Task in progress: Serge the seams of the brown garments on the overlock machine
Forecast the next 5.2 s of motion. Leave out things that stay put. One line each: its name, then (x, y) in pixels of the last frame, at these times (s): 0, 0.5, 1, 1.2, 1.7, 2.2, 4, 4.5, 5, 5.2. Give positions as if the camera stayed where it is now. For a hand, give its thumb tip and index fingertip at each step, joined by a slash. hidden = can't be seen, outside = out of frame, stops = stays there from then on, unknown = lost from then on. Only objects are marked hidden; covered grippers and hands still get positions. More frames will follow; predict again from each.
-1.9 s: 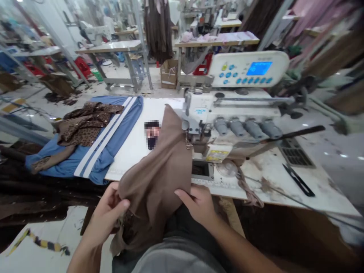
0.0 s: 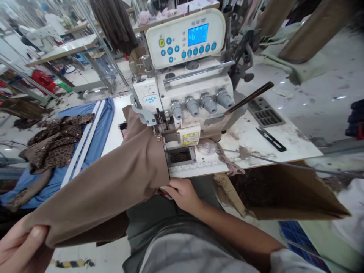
brown garment with leopard-print panels: (111, 182) (110, 155) (79, 150) (106, 145) (128, 145) (134, 145) (127, 155) (109, 158) (130, 142) (126, 135)
right hand: (162, 185)/(172, 195) (159, 152)/(164, 165) (151, 167)/(158, 178) (155, 180)/(154, 184) (157, 170)/(170, 178) (163, 169)/(176, 179) (158, 170)/(173, 180) (159, 178)/(175, 188) (157, 186)/(173, 198) (158, 181)/(172, 194)

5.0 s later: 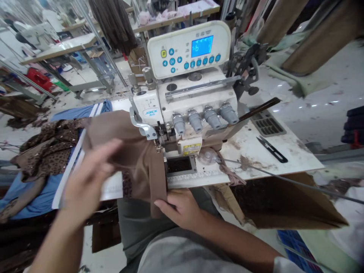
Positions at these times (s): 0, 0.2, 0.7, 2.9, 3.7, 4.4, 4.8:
brown garment with leopard-print panels: (128, 152) (124, 145) (130, 151) (163, 227) (129, 199) (137, 195) (139, 190)
left hand: (126, 168)/(125, 146) (145, 152)/(146, 135) (130, 130)/(135, 121) (144, 239)/(152, 206) (136, 161)/(140, 154) (146, 156)/(150, 154) (145, 145)/(142, 147)
right hand: (157, 201)/(173, 213) (158, 195)/(171, 208) (158, 172)/(169, 188) unknown

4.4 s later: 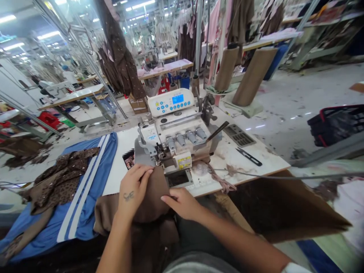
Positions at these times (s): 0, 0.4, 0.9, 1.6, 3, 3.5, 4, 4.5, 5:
brown garment with leopard-print panels: (145, 206) (146, 202) (147, 197) (141, 202) (136, 217) (117, 221) (118, 193) (105, 204) (109, 200)
left hand: (151, 170)/(154, 170) (149, 163)/(147, 165) (145, 150)/(146, 148) (129, 236)/(127, 224) unknown
right hand: (161, 196)/(171, 206) (159, 198)/(177, 205) (163, 196)/(175, 206) (161, 197)/(176, 205) (159, 198)/(173, 208) (162, 206)/(175, 213) (165, 193)/(171, 198) (160, 188)/(162, 196) (164, 189)/(176, 200)

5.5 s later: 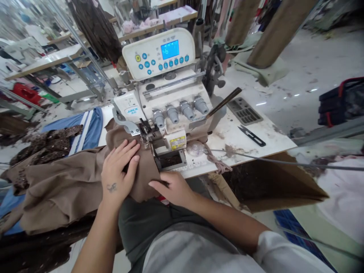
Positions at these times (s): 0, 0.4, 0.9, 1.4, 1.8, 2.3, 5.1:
brown garment with leopard-print panels: (88, 180) (79, 179) (72, 181) (56, 189) (59, 197) (69, 200) hidden
left hand: (137, 157)/(140, 144) (127, 132)/(130, 127) (141, 157)/(140, 143) (120, 139)/(122, 130) (137, 180)/(129, 173) (161, 174)/(168, 173) outside
right hand: (149, 181)/(165, 187) (146, 166)/(158, 177) (147, 159)/(146, 170) (151, 166)/(149, 173) (144, 176)/(143, 172) (160, 167)/(156, 160) unknown

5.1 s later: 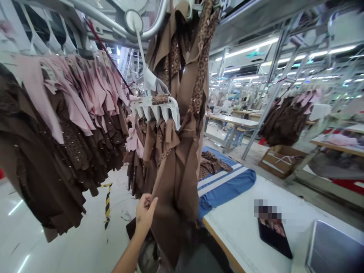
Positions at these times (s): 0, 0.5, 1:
brown garment with leopard-print panels: (161, 178) (144, 204) (137, 224)
left hand: (158, 198)/(153, 201) (114, 237)/(113, 238) (128, 229)/(122, 224)

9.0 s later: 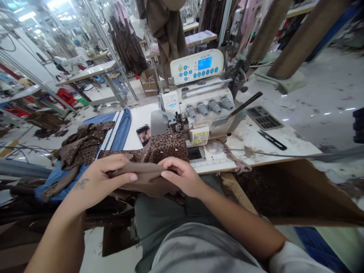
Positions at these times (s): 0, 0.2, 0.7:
right hand: (160, 172)/(159, 171) (157, 182)/(157, 183) (167, 182)/(158, 178)

